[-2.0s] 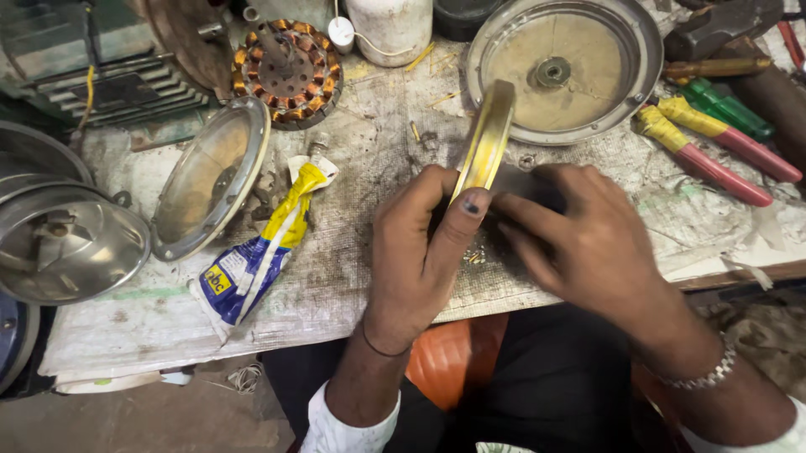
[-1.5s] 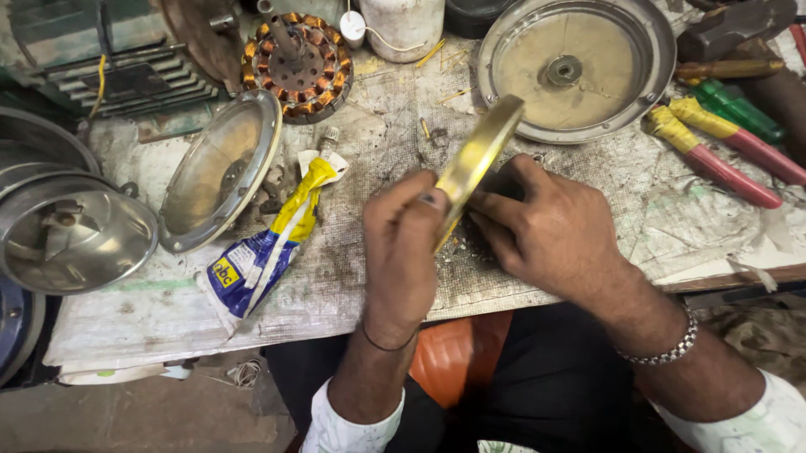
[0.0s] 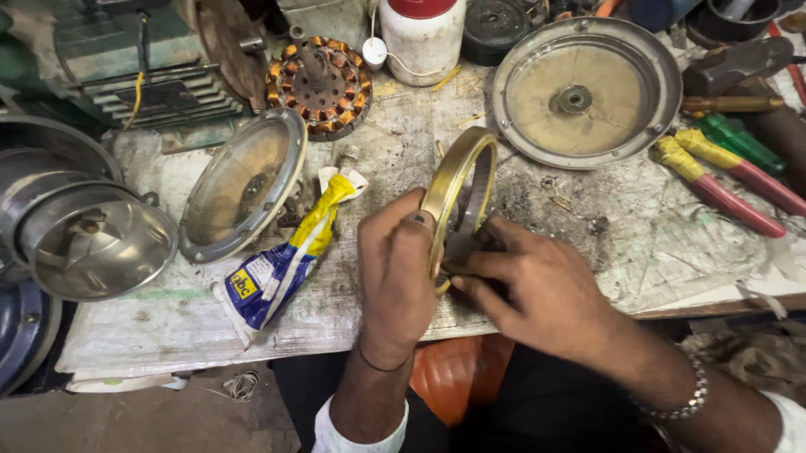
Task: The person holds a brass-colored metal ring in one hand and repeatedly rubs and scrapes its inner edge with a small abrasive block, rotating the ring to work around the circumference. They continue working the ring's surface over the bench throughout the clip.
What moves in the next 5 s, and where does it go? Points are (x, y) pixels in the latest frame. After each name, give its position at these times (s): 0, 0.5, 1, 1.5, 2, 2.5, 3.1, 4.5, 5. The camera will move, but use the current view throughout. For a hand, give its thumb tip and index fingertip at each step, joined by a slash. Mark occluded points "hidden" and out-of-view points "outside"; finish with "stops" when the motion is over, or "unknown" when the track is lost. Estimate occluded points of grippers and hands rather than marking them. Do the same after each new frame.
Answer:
brass-colored metal ring: (458, 208) (491, 198) (493, 203) (498, 202) (495, 203) (495, 207) (494, 205) (494, 210) (466, 224)
dark abrasive block: (469, 247) (502, 232) (500, 236) (502, 236) (498, 240) (497, 242) (507, 228) (505, 235) (486, 243)
left hand: (425, 204)/(447, 231) (474, 200)/(469, 239) (478, 205)/(471, 245) (478, 208)/(476, 242) (476, 213)/(475, 249) (478, 215)/(476, 247) (478, 210)/(468, 249) (471, 223)/(476, 251) (432, 237)/(456, 228)
right hand: (469, 285)/(461, 264) (483, 276)/(483, 255) (484, 275)/(476, 251) (482, 279)/(478, 257) (478, 281)/(474, 258) (477, 285)/(471, 260) (480, 276)/(478, 252) (477, 286)/(474, 263) (471, 281)/(471, 257)

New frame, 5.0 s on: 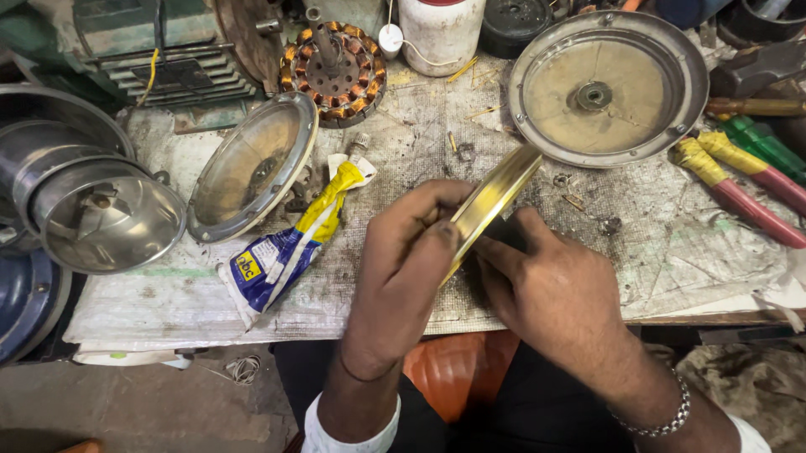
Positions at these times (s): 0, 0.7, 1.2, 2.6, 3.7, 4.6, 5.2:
brass-colored metal ring: (489, 208) (517, 187) (517, 189) (512, 191) (513, 190) (513, 193) (524, 199)
dark abrasive block: (502, 233) (513, 235) (503, 241) (499, 244) (511, 239) (501, 247) (532, 224)
left hand: (452, 221)/(477, 212) (494, 197)/(490, 226) (495, 199)/(488, 227) (488, 205)/(481, 226) (490, 203)/(481, 228) (492, 202)/(485, 223) (492, 199)/(483, 242)
right hand: (486, 272)/(487, 247) (492, 275)/(489, 250) (493, 283)/(486, 250) (489, 287)/(483, 257) (483, 278)/(480, 251) (486, 290)/(480, 264) (499, 273)/(503, 244)

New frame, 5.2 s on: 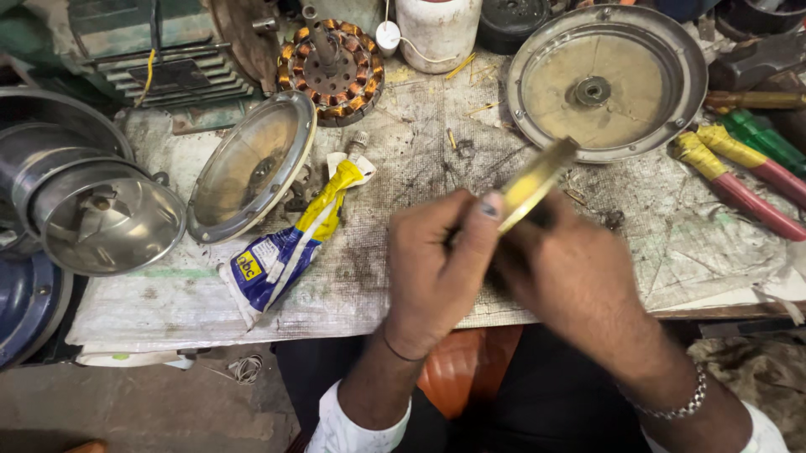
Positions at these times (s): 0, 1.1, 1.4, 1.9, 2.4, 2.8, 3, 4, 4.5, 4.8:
brass-colored metal ring: (524, 195) (516, 188) (518, 188) (518, 188) (518, 187) (505, 199) (504, 201) (533, 196) (492, 203) (526, 177)
dark abrasive block: (531, 220) (504, 237) (508, 236) (508, 234) (515, 230) (522, 226) (525, 227) (502, 227) (491, 227) (522, 213)
left hand: (492, 196)/(483, 239) (486, 195)/(471, 237) (486, 194)/(469, 237) (490, 196)/(471, 237) (487, 193)/(472, 235) (465, 212)/(481, 211) (465, 197)/(472, 238) (492, 209)/(504, 229) (442, 200)/(470, 229) (487, 196)/(508, 225)
right hand: (499, 270)/(502, 241) (483, 284)/(476, 260) (489, 282)/(487, 249) (489, 284)/(491, 233) (487, 301)/(476, 268) (488, 284)/(482, 248) (490, 285)/(484, 244) (501, 276)/(482, 258) (500, 281)/(478, 243) (511, 270)/(501, 245)

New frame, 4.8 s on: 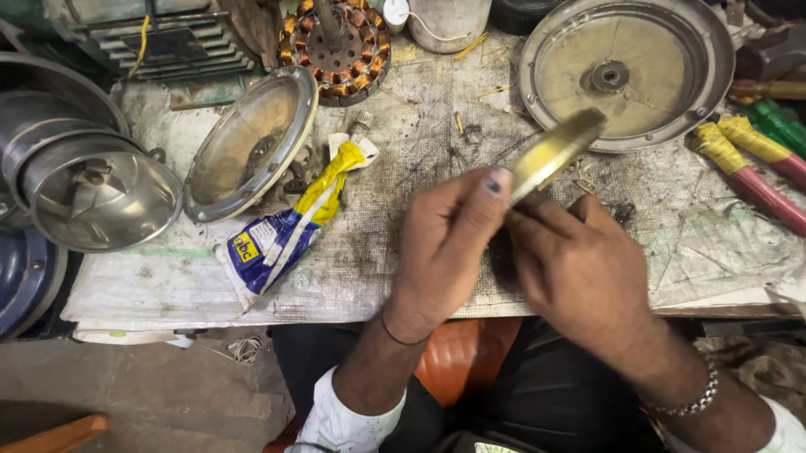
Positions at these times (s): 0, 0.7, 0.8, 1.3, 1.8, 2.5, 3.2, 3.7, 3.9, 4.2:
brass-colored metal ring: (536, 166) (558, 179) (562, 180) (558, 179) (556, 174) (558, 175) (549, 182) (547, 180) (544, 172) (544, 169)
dark abrasive block: (529, 204) (533, 222) (533, 225) (536, 238) (562, 211) (549, 217) (530, 236) (531, 237) (538, 221) (531, 220)
left hand: (495, 185)/(515, 216) (538, 199)/(527, 238) (536, 204)/(530, 238) (535, 199)/(525, 235) (530, 196)/(519, 240) (534, 195)/(524, 235) (520, 195)/(523, 236) (528, 199)/(509, 238) (520, 190)/(500, 233) (518, 188)/(489, 211)
right hand: (515, 262)/(506, 237) (512, 279)/(500, 250) (513, 269)/(511, 243) (520, 284)/(513, 257) (525, 257)/(530, 223) (520, 262)/(522, 234) (507, 275)/(504, 251) (511, 273)/(508, 253) (519, 267)/(515, 242) (516, 262)/(512, 232)

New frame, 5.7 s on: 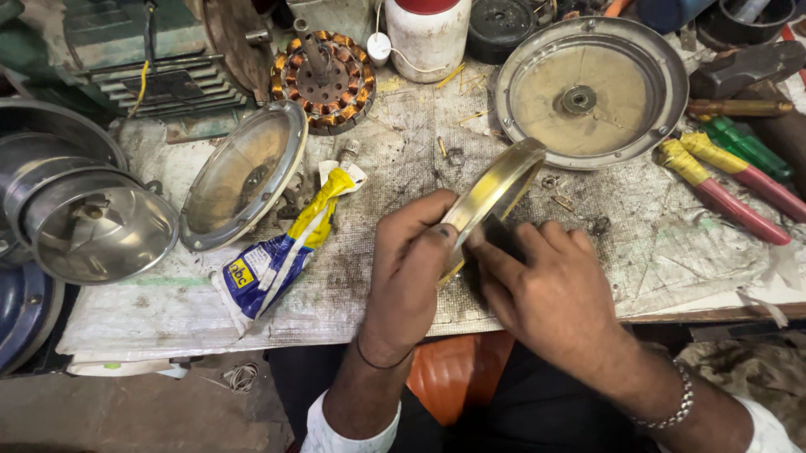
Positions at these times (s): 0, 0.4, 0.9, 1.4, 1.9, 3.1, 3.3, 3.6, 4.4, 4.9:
brass-colored metal ring: (489, 208) (513, 198) (514, 185) (506, 185) (491, 196) (492, 196) (494, 198) (496, 197) (478, 203) (480, 202)
dark abrasive block: (499, 238) (504, 236) (519, 213) (509, 236) (685, 117) outside outside outside outside (802, 64)
left hand: (459, 223)/(479, 238) (479, 196)/(479, 234) (471, 192)/(468, 237) (465, 196)/(460, 238) (443, 189)/(442, 237) (443, 189)/(440, 241) (447, 191)/(440, 242) (449, 192)/(443, 243) (430, 192)/(424, 243) (428, 191)/(425, 242)
right hand: (493, 279)/(486, 241) (502, 281)/(494, 253) (513, 256)/(511, 220) (498, 262)/(506, 221) (657, 140)/(719, 66) outside outside outside outside (792, 97)/(801, 25)

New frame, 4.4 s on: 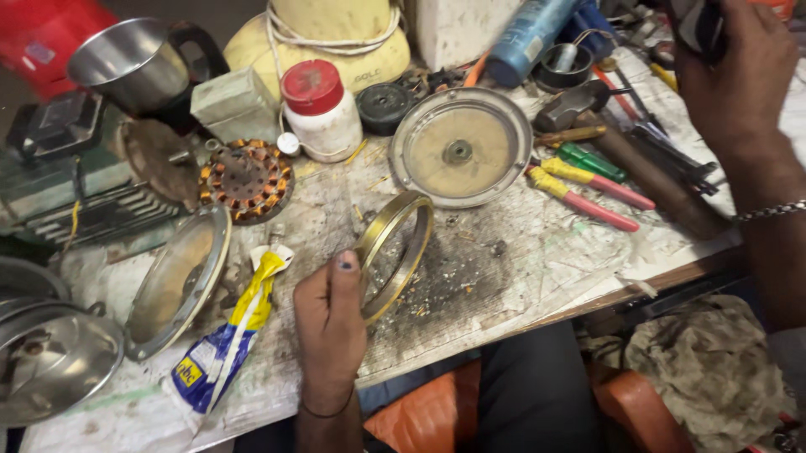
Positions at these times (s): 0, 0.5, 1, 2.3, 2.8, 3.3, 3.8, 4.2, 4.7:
brass-colored metal ring: (392, 257) (393, 255) (395, 255) (398, 262) (395, 261) (390, 255) (397, 243) (412, 235) (426, 224)
dark abrasive block: (699, 28) (613, 95) (566, 180) (515, 234) (489, 242) (471, 277) (466, 249) (446, 267) (457, 256)
blue hacksaw blade: hidden hidden (625, 126) (421, 278) (410, 274) (377, 280) stops
left hand: (347, 258)/(354, 303) (345, 257)/(355, 302) (351, 257)/(359, 305) (333, 282)/(363, 318) (336, 275)/(355, 320) (343, 267)/(365, 309) (366, 268)/(377, 304) (394, 264)/(394, 289) (410, 260)/(401, 295)
right hand: (688, 51)/(704, 10) (616, 119)/(601, 69) (583, 204)/(569, 164) (505, 263)/(513, 218) (505, 254)/(482, 225) (482, 296)/(462, 251) (460, 268)/(463, 222) (432, 290)/(425, 270) (452, 283)/(445, 264)

